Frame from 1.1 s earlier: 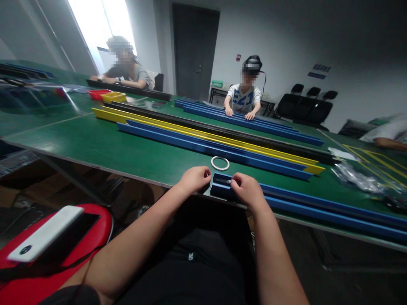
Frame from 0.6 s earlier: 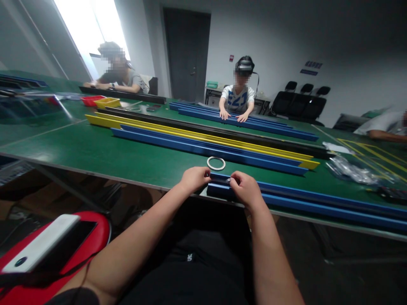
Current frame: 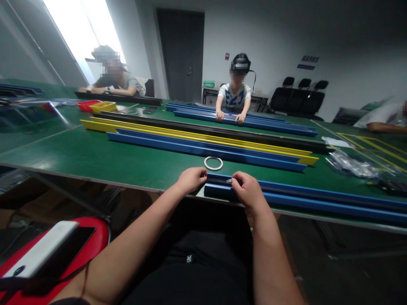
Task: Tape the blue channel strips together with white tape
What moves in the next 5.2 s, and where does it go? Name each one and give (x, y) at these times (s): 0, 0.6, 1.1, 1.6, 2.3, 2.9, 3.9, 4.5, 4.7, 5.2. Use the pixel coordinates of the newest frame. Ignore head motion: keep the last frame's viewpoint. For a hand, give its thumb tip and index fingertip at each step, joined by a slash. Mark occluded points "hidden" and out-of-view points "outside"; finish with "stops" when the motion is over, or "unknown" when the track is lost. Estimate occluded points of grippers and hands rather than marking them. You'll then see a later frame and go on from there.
white tape backing strip: (229, 180) (233, 179) (232, 179) (231, 178) (230, 179) (230, 179) (229, 179) (229, 178) (235, 177) (254, 186)
left hand: (207, 178)/(205, 178) (207, 178)/(207, 179) (207, 178)/(207, 178) (208, 179)/(207, 178) (206, 179)/(206, 178) (207, 179)/(206, 178) (207, 179)/(207, 178) (204, 174)/(207, 173) (203, 171)/(207, 169) (248, 194)/(238, 177)
right hand: (233, 180)/(231, 183) (237, 176)/(235, 180) (235, 177)/(234, 180) (235, 176)/(234, 180) (234, 177)/(233, 181) (233, 177)/(233, 181) (232, 178)/(231, 181) (233, 176)/(232, 180) (238, 174)/(237, 177) (258, 175)/(258, 176)

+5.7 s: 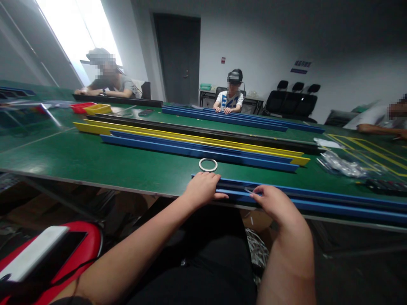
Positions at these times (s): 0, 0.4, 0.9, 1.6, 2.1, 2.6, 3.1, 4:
long blue channel strip: (304, 202) (303, 203) (277, 199) (263, 195) (237, 193) (234, 192) (234, 192) (218, 191)
white tape backing strip: (250, 191) (253, 184) (264, 192) (256, 190) (242, 189) (242, 184) (242, 188) (233, 189)
left hand: (227, 198)/(220, 181) (198, 191)/(196, 174) (225, 196)/(223, 177) (242, 201)/(231, 183) (194, 193)/(193, 174) (200, 193)/(199, 174) (236, 199)/(224, 183) (199, 195)/(197, 176)
right hand: (249, 194)/(252, 195) (260, 176)/(263, 188) (269, 175)/(277, 185) (257, 191)/(256, 191) (246, 187)/(252, 192) (254, 180)/(251, 177) (245, 183)/(244, 179) (241, 190)/(241, 194)

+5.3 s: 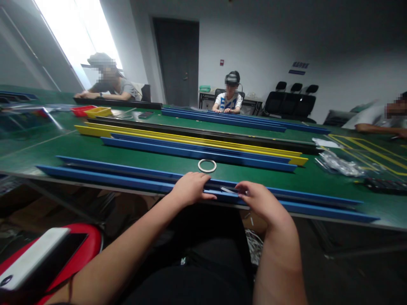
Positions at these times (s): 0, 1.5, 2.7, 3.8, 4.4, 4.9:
long blue channel strip: (197, 186) (177, 183) (155, 180) (141, 175) (125, 173) (125, 173)
white tape backing strip: (231, 191) (239, 193) (242, 191) (261, 188) (243, 189) (243, 188)
left hand: (215, 199)/(210, 181) (225, 203)/(220, 183) (235, 203)/(227, 184) (216, 199)/(212, 180) (194, 191)/(193, 173) (234, 200)/(227, 182)
right hand: (239, 195)/(235, 190) (235, 199)/(233, 193) (242, 193)/(237, 189) (262, 175)/(259, 184) (243, 185)/(245, 187) (244, 189)/(238, 187)

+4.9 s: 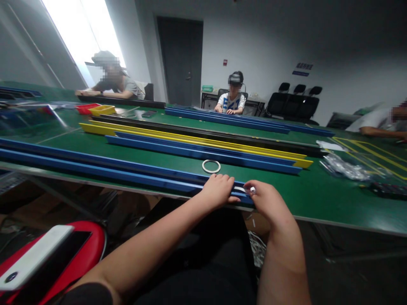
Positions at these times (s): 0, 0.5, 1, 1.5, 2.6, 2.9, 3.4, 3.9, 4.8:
long blue channel strip: (130, 172) (129, 171) (112, 168) (112, 168) (113, 170) (114, 170) (112, 170) (112, 169) (91, 166)
white tape backing strip: (248, 190) (252, 189) (253, 198) (258, 207) (257, 205) (257, 205) (260, 233) hidden hidden
left hand: (239, 202)/(232, 183) (221, 199)/(217, 180) (202, 194)/(202, 175) (204, 194)/(202, 176) (204, 194)/(202, 176) (204, 194)/(201, 176) (204, 194)/(201, 176) (204, 194)/(201, 176) (186, 190)/(184, 169)
right hand: (249, 191)/(244, 188) (249, 188)/(253, 194) (248, 180)/(251, 182) (256, 190)/(261, 199) (258, 192)/(261, 196) (260, 189)/(262, 196) (261, 188)/(263, 195) (255, 186)/(256, 190) (207, 178)/(210, 182)

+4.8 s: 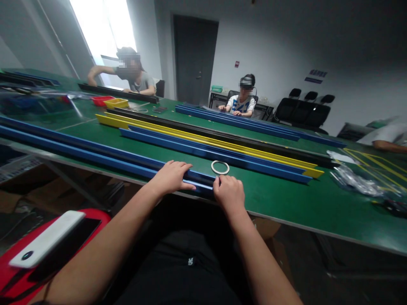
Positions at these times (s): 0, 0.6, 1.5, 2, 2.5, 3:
long blue channel strip: (111, 158) (143, 165) (181, 175) (203, 180) (220, 185) (235, 189)
left hand: (196, 189)/(195, 168) (224, 192)/(222, 175) (208, 188)/(203, 170) (234, 193)/(222, 178) (222, 192)/(211, 175) (227, 193)/(221, 175)
right hand: (218, 179)/(220, 183) (238, 179)/(240, 185) (251, 179)/(251, 186) (240, 179)/(242, 184) (259, 180)/(258, 187) (247, 177)/(248, 184)

